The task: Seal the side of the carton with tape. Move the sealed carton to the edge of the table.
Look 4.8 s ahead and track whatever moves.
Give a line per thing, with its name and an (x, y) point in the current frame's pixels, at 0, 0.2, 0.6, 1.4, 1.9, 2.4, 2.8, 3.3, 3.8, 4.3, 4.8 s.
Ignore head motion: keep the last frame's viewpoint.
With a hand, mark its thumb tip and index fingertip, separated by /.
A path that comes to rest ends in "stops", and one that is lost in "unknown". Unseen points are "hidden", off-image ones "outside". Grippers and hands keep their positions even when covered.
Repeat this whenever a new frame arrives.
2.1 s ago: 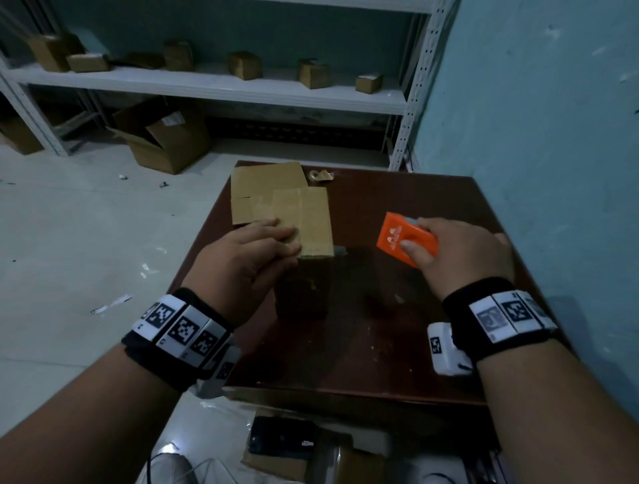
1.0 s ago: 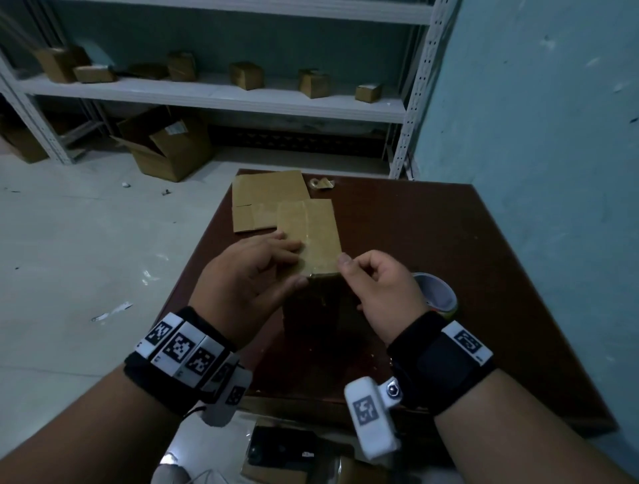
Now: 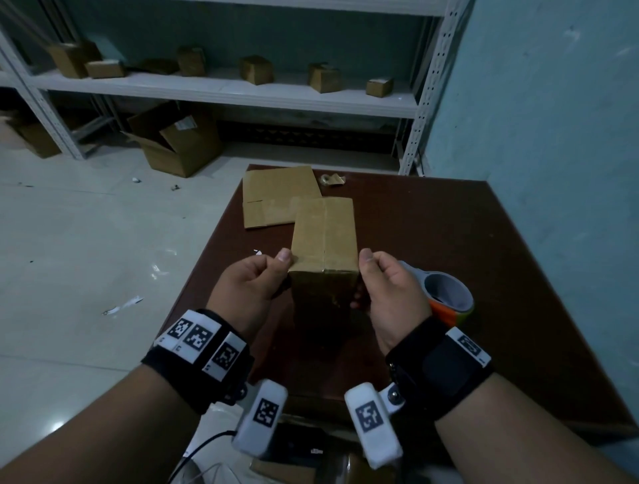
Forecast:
small brown cardboard carton: (324, 259) (324, 259) (324, 259) (331, 255) (335, 256) (332, 256) (316, 254) (313, 260) (335, 268) (328, 288) (329, 298)
left hand: (290, 247)/(290, 280) (292, 248)/(287, 279) (294, 281)/(284, 279) (296, 273)/(297, 254) (307, 270)/(305, 263) (307, 258)/(296, 234) (295, 240)/(272, 222) (241, 231)/(267, 259) (262, 220)/(279, 225) (270, 241)/(292, 242) (288, 252)/(299, 252)
right hand: (362, 250)/(350, 275) (363, 255)/(353, 272) (364, 273)/(361, 278) (353, 272)/(357, 274) (341, 281)/(367, 285) (350, 296)/(361, 284) (359, 294)/(359, 289) (371, 258)/(394, 226) (392, 251)/(389, 253) (387, 253)/(373, 272) (355, 273)/(372, 256)

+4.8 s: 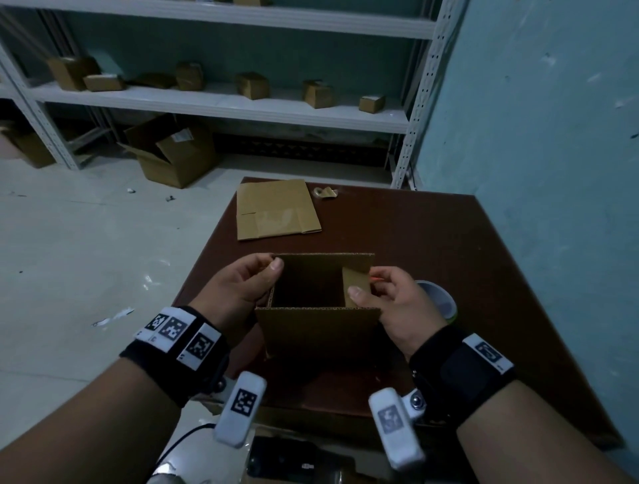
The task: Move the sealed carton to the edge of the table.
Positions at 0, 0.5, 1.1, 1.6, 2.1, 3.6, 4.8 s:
small brown cardboard carton: (318, 309) (319, 311) (318, 311) (317, 309) (316, 315) (317, 325) (321, 325)
orange and grey tape dispenser: (435, 301) (435, 301) (435, 301) (435, 301) (435, 301) (435, 301) (408, 308)
left hand: (279, 264)/(290, 265) (288, 284)/(298, 270) (294, 279)/(298, 263) (303, 298)/(291, 260) (305, 309)/(293, 255) (313, 319)/(309, 279) (302, 287)/(305, 284)
right hand: (343, 285)/(361, 268) (343, 297)/(350, 276) (345, 294)/(350, 267) (376, 255)/(356, 258) (341, 296)/(358, 247) (357, 295)/(348, 276) (386, 298)/(409, 279)

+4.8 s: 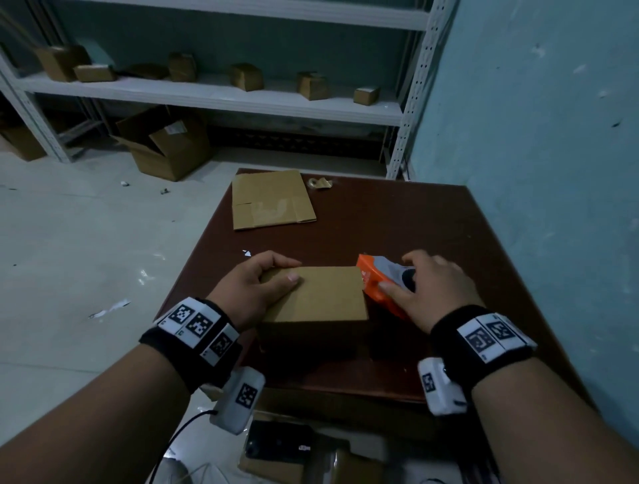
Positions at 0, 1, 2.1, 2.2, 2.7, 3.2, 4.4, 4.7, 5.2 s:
small brown cardboard carton: (316, 307) (319, 317) (310, 334) (310, 334) (307, 330) (314, 326) (326, 315) (326, 314) (333, 311)
orange and grey tape dispenser: (397, 284) (356, 266) (300, 282) (299, 282) (298, 277) (306, 277) (445, 304) (443, 309) (439, 310)
left hand: (297, 271)/(300, 268) (288, 241)/(302, 274) (263, 310)/(261, 314) (265, 312)/(257, 316) (304, 364)/(296, 295) (321, 339)/(319, 305) (324, 349)/(310, 281) (324, 349)/(308, 280) (373, 369)/(369, 275)
right hand: (379, 282)/(400, 264) (356, 230)/(368, 257) (283, 250)/(311, 260) (283, 249)/(311, 260) (282, 243)/(310, 258) (291, 245)/(319, 259) (440, 280)/(463, 295) (430, 288)/(456, 300) (424, 288)/(450, 297)

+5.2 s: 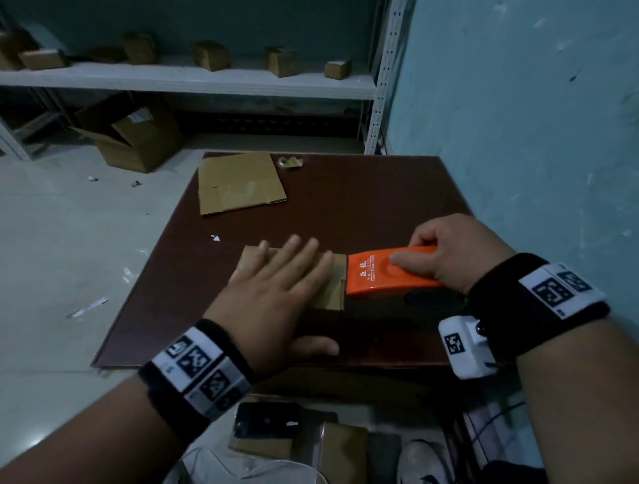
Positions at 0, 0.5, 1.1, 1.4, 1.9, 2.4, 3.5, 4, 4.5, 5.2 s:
small brown cardboard carton: (298, 287) (297, 287) (298, 284) (297, 283) (296, 282) (297, 281) (284, 273) (280, 276) (286, 282) (280, 297)
orange and grey tape dispenser: (401, 277) (424, 277) (402, 249) (386, 264) (394, 266) stops
left hand: (337, 340)/(330, 248) (317, 318)/(331, 256) (320, 314)/(330, 253) (323, 315)/(329, 251) (322, 315)/(323, 255) (321, 316)/(322, 249) (268, 247)/(263, 237) (278, 247)/(265, 249) (236, 229)/(258, 243) (268, 266)/(269, 247)
right hand: (387, 257)/(413, 265) (417, 257)/(443, 269) (395, 227)/(416, 235) (374, 260)/(392, 255) (354, 250)/(348, 288) (348, 258)/(336, 280) (315, 235)/(314, 241) (302, 248)/(310, 248) (335, 212)/(326, 238) (395, 278)/(397, 248)

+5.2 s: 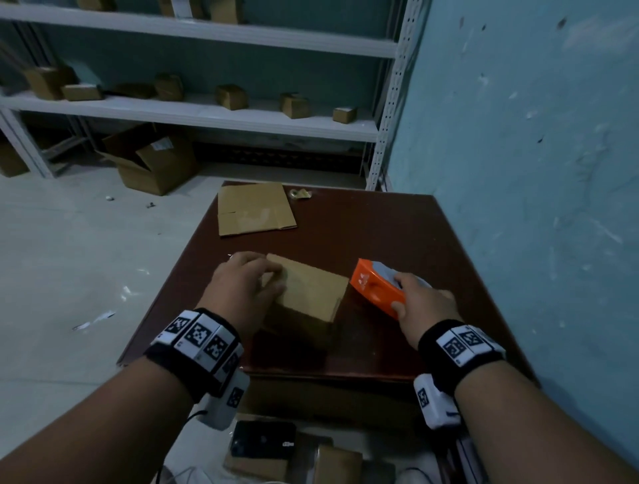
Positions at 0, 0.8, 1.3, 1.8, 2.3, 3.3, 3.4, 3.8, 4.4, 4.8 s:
small brown cardboard carton: (303, 298) (282, 311) (282, 311) (282, 311) (282, 311) (275, 275) (277, 274) (281, 267) (288, 270) (285, 273)
orange and grey tape dispenser: (389, 289) (339, 283) (352, 301) (390, 307) (374, 301) (355, 291) (358, 287) (371, 276) (369, 288) (384, 293)
left hand: (283, 281)/(285, 265) (291, 266)/(294, 270) (310, 276)/(310, 281) (289, 324)/(285, 326) (293, 333)/(280, 334) (287, 313)/(281, 307) (283, 316)/(280, 303) (282, 315)/(285, 297) (291, 302)/(286, 302) (291, 302)/(287, 302)
right hand: (392, 299)/(394, 273) (360, 312)/(352, 269) (336, 338)/(347, 258) (382, 318)/(378, 270) (362, 315)/(374, 279) (344, 305)/(359, 271) (347, 299)/(361, 266) (355, 283)/(376, 254) (353, 290)/(372, 282) (330, 275)/(326, 280)

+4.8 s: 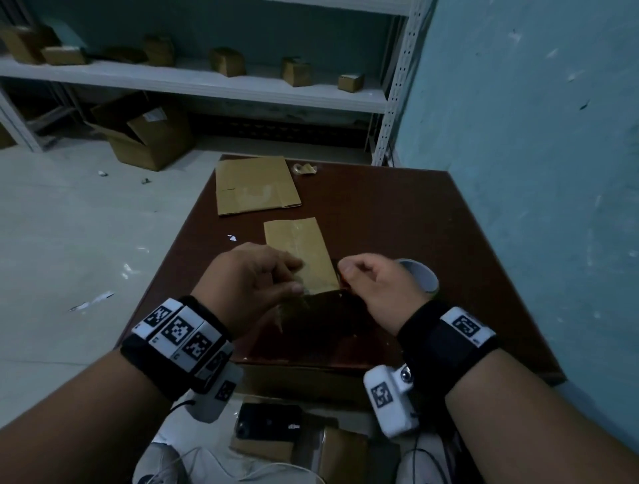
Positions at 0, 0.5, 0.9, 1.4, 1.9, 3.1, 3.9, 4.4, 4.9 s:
small brown cardboard carton: (303, 269) (306, 269) (301, 270) (299, 268) (294, 267) (282, 261) (278, 248) (282, 235) (280, 246)
left hand: (300, 291)/(295, 290) (291, 308)/(265, 297) (286, 306)/(268, 308) (274, 288)/(273, 305) (284, 281)/(262, 283) (295, 305)/(263, 290) (280, 301)/(248, 279) (307, 277)/(275, 234) (258, 292)/(267, 225)
right hand: (343, 260)/(338, 265) (334, 267)/(338, 285) (335, 270)/(331, 268) (329, 260)/(330, 275) (307, 275)/(328, 271) (331, 282)/(314, 272) (322, 280)/(319, 283) (324, 268)/(314, 255) (333, 259)/(327, 235)

